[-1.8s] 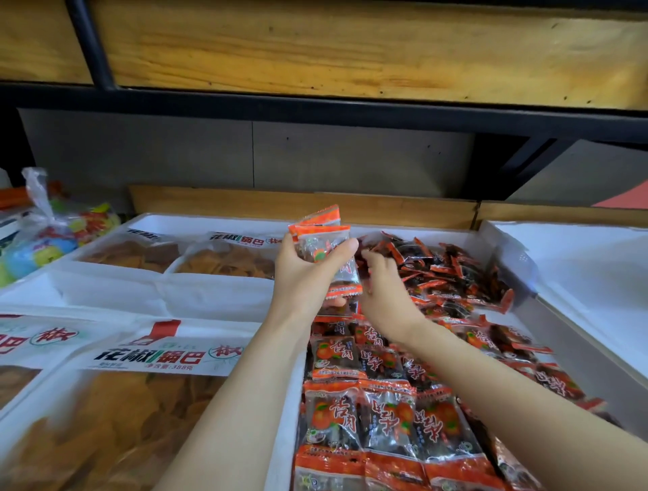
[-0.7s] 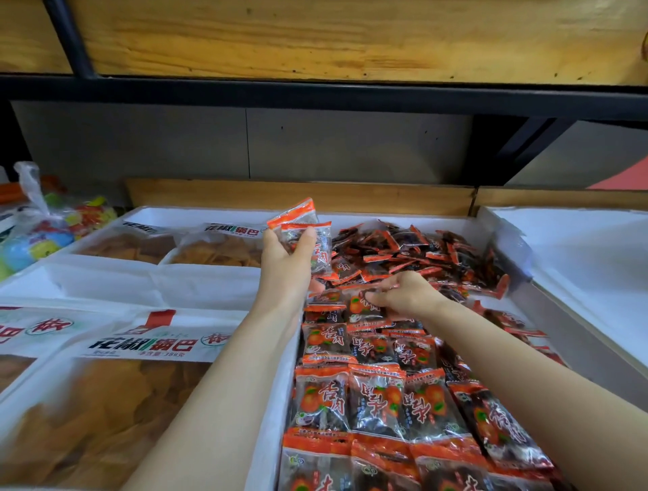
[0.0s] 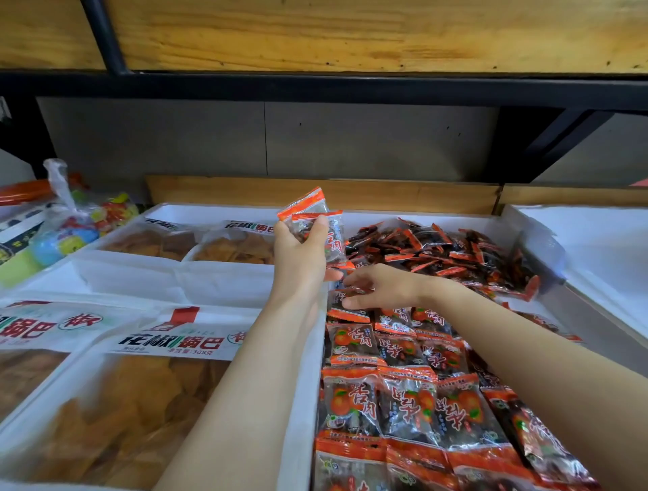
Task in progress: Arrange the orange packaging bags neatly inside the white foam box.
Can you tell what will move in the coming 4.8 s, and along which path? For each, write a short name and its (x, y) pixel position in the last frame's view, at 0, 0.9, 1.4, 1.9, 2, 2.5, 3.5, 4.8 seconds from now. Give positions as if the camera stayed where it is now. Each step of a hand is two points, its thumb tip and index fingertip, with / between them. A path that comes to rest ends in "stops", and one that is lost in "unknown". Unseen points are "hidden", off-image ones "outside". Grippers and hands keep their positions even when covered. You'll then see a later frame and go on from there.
small bunch of orange snack packets: (314, 228) (379, 269) (384, 264) (430, 277) (452, 294) (569, 325) (558, 373) (555, 371)
orange snack packet: hidden (407, 283) (439, 304) (498, 321) stops
left hand: (321, 214)/(311, 217) (369, 242)/(366, 250) (377, 259)/(368, 257) (414, 287)/(418, 270) (426, 298)/(435, 275) (519, 361)/(534, 345) (505, 360)/(498, 359) (398, 230)/(396, 217)
right hand: (339, 303)/(340, 284) (399, 272)/(406, 283) (436, 290)/(441, 296) (442, 247)/(427, 269) (434, 262)/(426, 281) (540, 295)/(550, 294) (517, 325)/(511, 326) (445, 202)/(440, 201)

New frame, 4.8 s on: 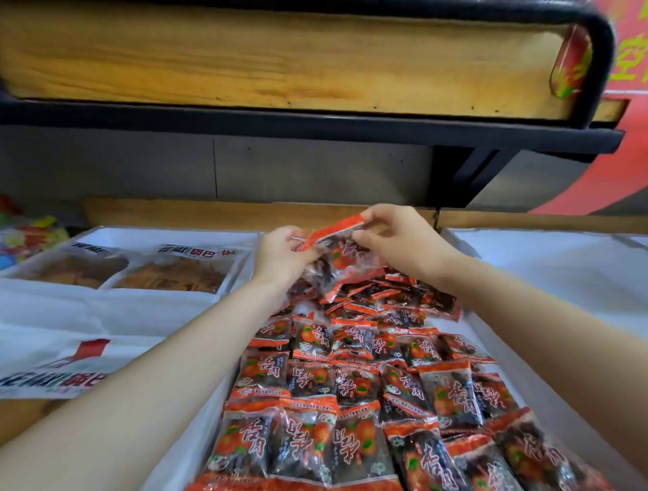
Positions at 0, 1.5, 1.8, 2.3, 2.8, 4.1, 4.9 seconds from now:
stack of orange snack packets: (316, 268) (198, 258) (214, 274) (240, 285) (223, 262) (238, 278) (217, 263)
left hand: (320, 253)/(317, 241) (209, 229)/(193, 233) (214, 246)/(209, 248) (204, 246)/(232, 259) (236, 247)/(218, 240) (237, 245)/(239, 262) (236, 243)/(214, 237)
right hand: (353, 227)/(351, 226) (278, 291)/(298, 275) (279, 259)/(286, 251) (248, 273)/(261, 260) (299, 278)/(303, 276) (266, 268)/(264, 261) (286, 309)/(291, 296)

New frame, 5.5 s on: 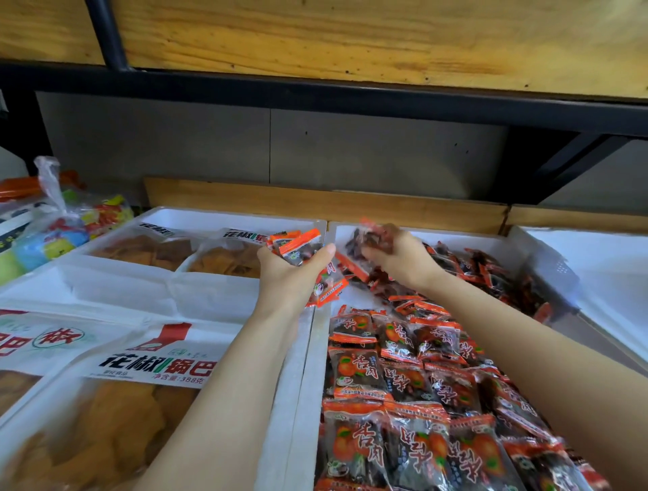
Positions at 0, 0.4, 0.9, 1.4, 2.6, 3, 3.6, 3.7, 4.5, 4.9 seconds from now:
stack of orange snack packets: (307, 265) (322, 273) (337, 254) (326, 249) (363, 268) (290, 290) (283, 392) (291, 424) (253, 415) (242, 412)
orange snack packet: (362, 251) (365, 271) (360, 264) (348, 255) (485, 323) (401, 459) outside stops
orange snack packet: hidden hidden hidden hidden hidden hidden hidden (331, 483) outside outside
left hand: (328, 243)/(297, 243) (342, 224)/(323, 251) (373, 257)/(329, 231) (364, 241)/(315, 219) (402, 279)/(350, 247) (339, 286)/(272, 249) (349, 387)/(272, 331) (358, 415)/(289, 351) (284, 377)/(257, 357) (276, 375)/(236, 345)
right hand: (364, 243)/(371, 238) (365, 252)/(366, 247) (380, 240)/(377, 238) (366, 310)/(358, 311) (441, 310)/(444, 324) (366, 410)/(395, 420) (370, 395)/(356, 382) (379, 394)/(351, 386) (401, 456)/(406, 421) (386, 474)/(378, 441)

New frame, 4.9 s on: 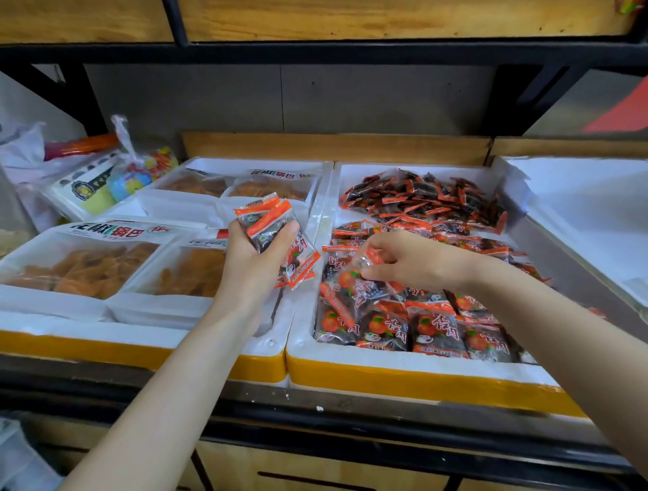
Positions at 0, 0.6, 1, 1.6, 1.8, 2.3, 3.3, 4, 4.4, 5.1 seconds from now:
stack of orange snack packets: (277, 239) (288, 235) (291, 239) (352, 263) (351, 252) (340, 243) (396, 272) (408, 253) (413, 255) (456, 246)
orange snack packet: (352, 288) (342, 314) (341, 318) (349, 323) (349, 323) (349, 323) hidden hidden hidden hidden
orange snack packet: hidden hidden hidden (384, 267) (431, 250) (387, 319) hidden (392, 326) hidden hidden
orange snack packet: hidden hidden hidden hidden hidden hidden (435, 235) (497, 331) (492, 329) (491, 336)
left hand: (294, 218)/(272, 207) (303, 216)/(282, 204) (306, 219)/(285, 208) (383, 239)/(374, 238) (379, 241)/(364, 229) (365, 229)/(348, 218) (419, 226)/(391, 221) (410, 228)/(399, 214) (416, 230)/(400, 216) (461, 249)/(441, 217)
right hand: (354, 271)/(353, 265) (329, 299)/(328, 297) (334, 339)/(321, 304) (377, 265)/(376, 267) (424, 249)/(424, 260) (383, 301)/(380, 296) (445, 232)/(444, 249) (469, 324)/(460, 279) (466, 336)/(452, 295) (562, 276)/(574, 273)

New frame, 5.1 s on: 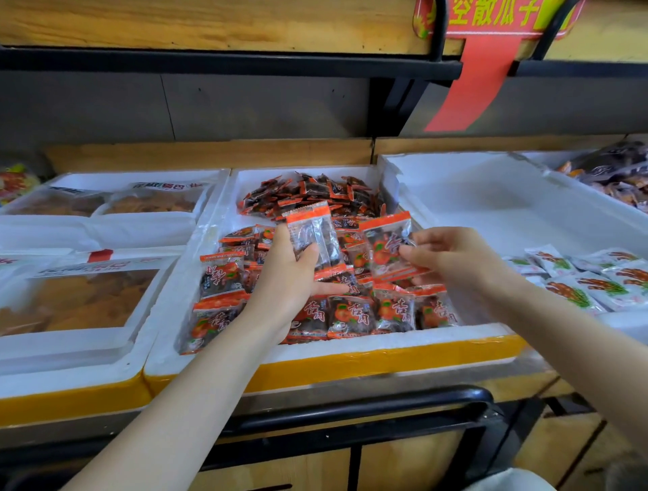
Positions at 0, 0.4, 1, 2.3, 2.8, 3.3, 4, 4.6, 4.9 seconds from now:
stack of orange snack packets: (315, 241) (345, 244) (367, 251) (383, 222) (379, 280) (382, 283) hidden hidden hidden
orange snack packet: (390, 246) (428, 279) (438, 301) (438, 308) (438, 308) (438, 308) hidden hidden hidden
handful of orange snack packets: hidden hidden hidden hidden hidden hidden hidden (285, 200) (300, 183)
left hand: (318, 243)/(304, 216) (347, 245)/(324, 218) (368, 250)/(336, 223) (370, 228)/(369, 225) (345, 288)/(354, 267) (345, 281)/(359, 264) (299, 222)/(298, 208) (283, 192)/(283, 195) (287, 169)/(288, 172)
right hand: (399, 255)/(406, 251) (435, 278)/(441, 269) (426, 288)/(439, 271) (390, 206)/(381, 211) (368, 265)/(365, 266) (364, 276)/(360, 261) (324, 224)/(333, 224) (330, 200)/(332, 195) (299, 174)/(306, 164)

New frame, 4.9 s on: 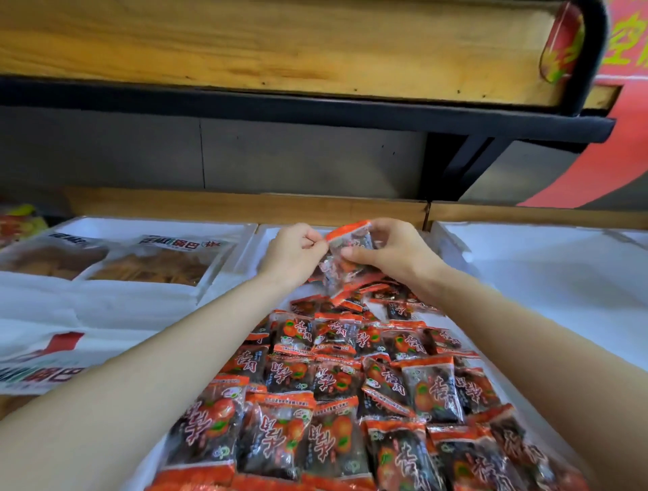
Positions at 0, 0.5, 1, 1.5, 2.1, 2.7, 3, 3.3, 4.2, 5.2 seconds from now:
handful of orange snack packets: (339, 261) (282, 273) (238, 268) (234, 262) (227, 277) (241, 258) (247, 265) (248, 266) (223, 256) (231, 243)
left hand: (323, 240)/(324, 246) (261, 225)/(273, 244) (244, 242)/(253, 239) (236, 243)/(240, 237) (227, 249)/(242, 253) (255, 249)/(251, 237) (257, 257)/(253, 245) (261, 260)/(258, 246) (242, 242)/(254, 244) (246, 236)/(239, 231)
right hand: (340, 251)/(350, 236) (265, 255)/(275, 263) (247, 239)/(240, 238) (301, 311)/(301, 296) (256, 252)/(261, 248) (323, 266)/(322, 268) (336, 302)/(342, 289) (327, 313)/(326, 297) (237, 267)/(235, 258) (297, 271)/(304, 268)

